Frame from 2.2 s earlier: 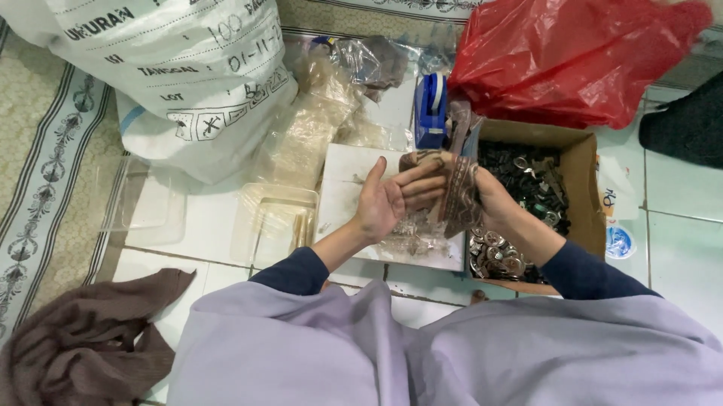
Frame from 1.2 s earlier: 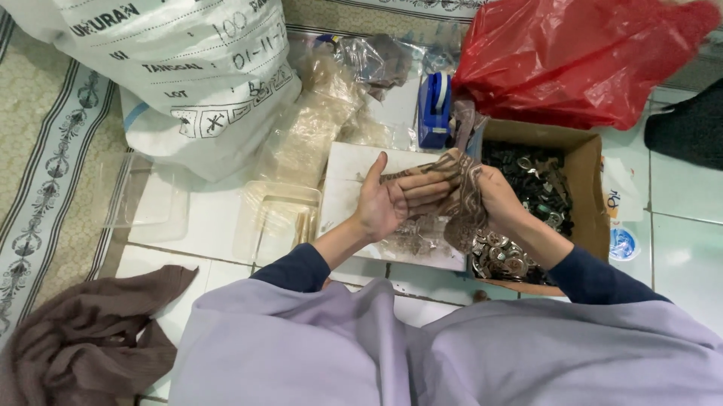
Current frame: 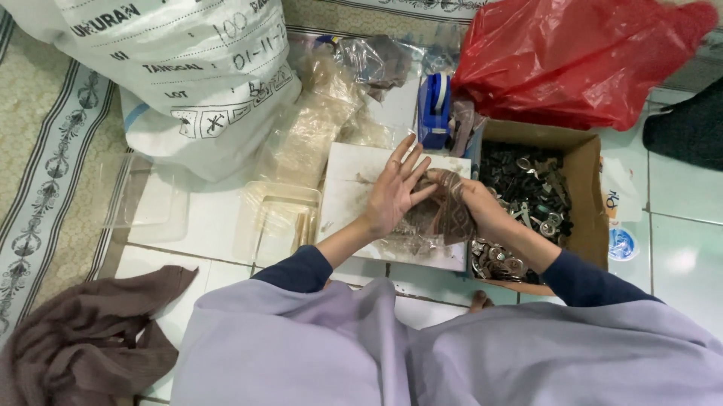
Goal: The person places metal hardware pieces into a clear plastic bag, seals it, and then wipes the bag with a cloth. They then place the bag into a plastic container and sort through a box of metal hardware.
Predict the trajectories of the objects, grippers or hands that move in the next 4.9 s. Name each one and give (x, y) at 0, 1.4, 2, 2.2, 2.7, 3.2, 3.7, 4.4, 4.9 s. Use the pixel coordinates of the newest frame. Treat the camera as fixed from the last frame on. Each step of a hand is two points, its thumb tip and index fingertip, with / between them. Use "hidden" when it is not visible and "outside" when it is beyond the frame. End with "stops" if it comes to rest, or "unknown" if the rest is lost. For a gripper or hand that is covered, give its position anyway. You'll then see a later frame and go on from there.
brown patterned cloth: (447, 206) (448, 208) (434, 213) (427, 209) (423, 213) (397, 102) (395, 113) (407, 120) (407, 120)
left hand: (395, 159)/(411, 135) (431, 198)/(435, 188) (420, 211)/(435, 191) (410, 211)/(409, 183) (409, 230)/(404, 222) (388, 129)/(384, 117) (424, 149)/(415, 125) (507, 249)/(520, 222) (492, 239)/(501, 224)
right hand: (438, 181)/(424, 191) (437, 198)/(428, 199) (435, 201)/(429, 203) (448, 203)/(444, 200) (442, 237)/(429, 207) (422, 136)/(414, 110) (449, 144)/(443, 128) (520, 265)/(527, 229) (509, 262)/(515, 226)

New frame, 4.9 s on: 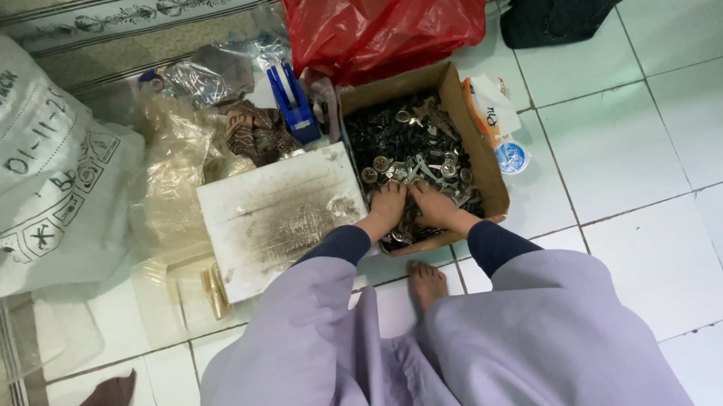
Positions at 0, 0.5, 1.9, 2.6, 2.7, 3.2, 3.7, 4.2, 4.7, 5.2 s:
round silver metal piece: hidden hidden (375, 155) (315, 193) (316, 191) stops
left hand: (399, 202)/(401, 184) (398, 200)/(395, 187) (371, 160)/(365, 143) (318, 196)/(307, 183) (319, 202)/(308, 186) (331, 218)/(312, 182) (332, 221)/(314, 185) (391, 180)/(382, 147) (413, 221)/(401, 184) (411, 207)/(410, 207)
right hand: (415, 220)/(408, 184) (417, 220)/(418, 191) (377, 155)/(381, 147) (332, 212)/(326, 194) (332, 211)/(323, 191) (332, 214)/(319, 194) (330, 211)/(315, 193) (391, 172)/(387, 144) (421, 225)/(407, 183) (428, 218)/(416, 194)

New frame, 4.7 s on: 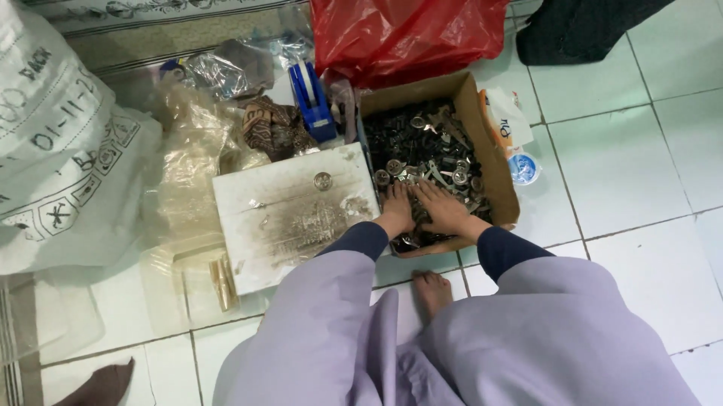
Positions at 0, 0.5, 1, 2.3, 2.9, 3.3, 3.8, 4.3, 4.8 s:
round silver metal piece: hidden hidden (420, 186) (310, 184) (309, 190) stops
left hand: (414, 224)/(404, 186) (413, 210)/(411, 209) (414, 187)/(414, 183) (307, 194)/(313, 181) (328, 222)/(315, 190) (328, 216)/(317, 185) (412, 189)/(416, 153) (412, 223)/(409, 203) (410, 210)/(411, 210)
right hand: (422, 227)/(411, 185) (429, 221)/(419, 196) (425, 187)/(425, 193) (337, 215)/(324, 188) (338, 215)/(330, 191) (341, 214)/(326, 189) (413, 175)/(418, 141) (429, 231)/(422, 202) (431, 230)/(427, 208)

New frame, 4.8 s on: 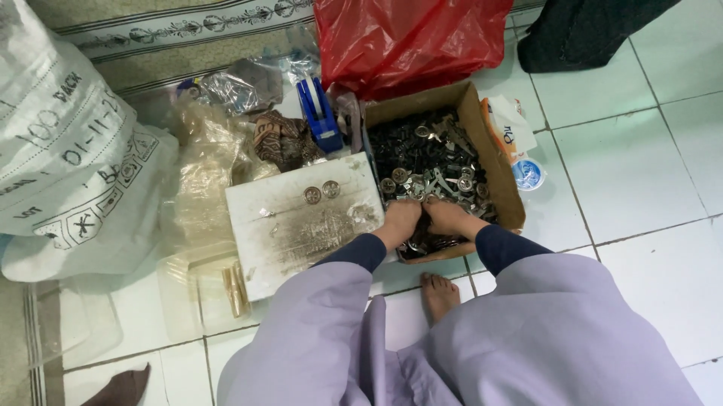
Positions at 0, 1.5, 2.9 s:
left hand: (409, 212)/(410, 212) (286, 203)/(282, 188) (318, 209)/(310, 184)
right hand: (429, 230)/(425, 209) (314, 220)/(308, 199) (327, 209)/(321, 187)

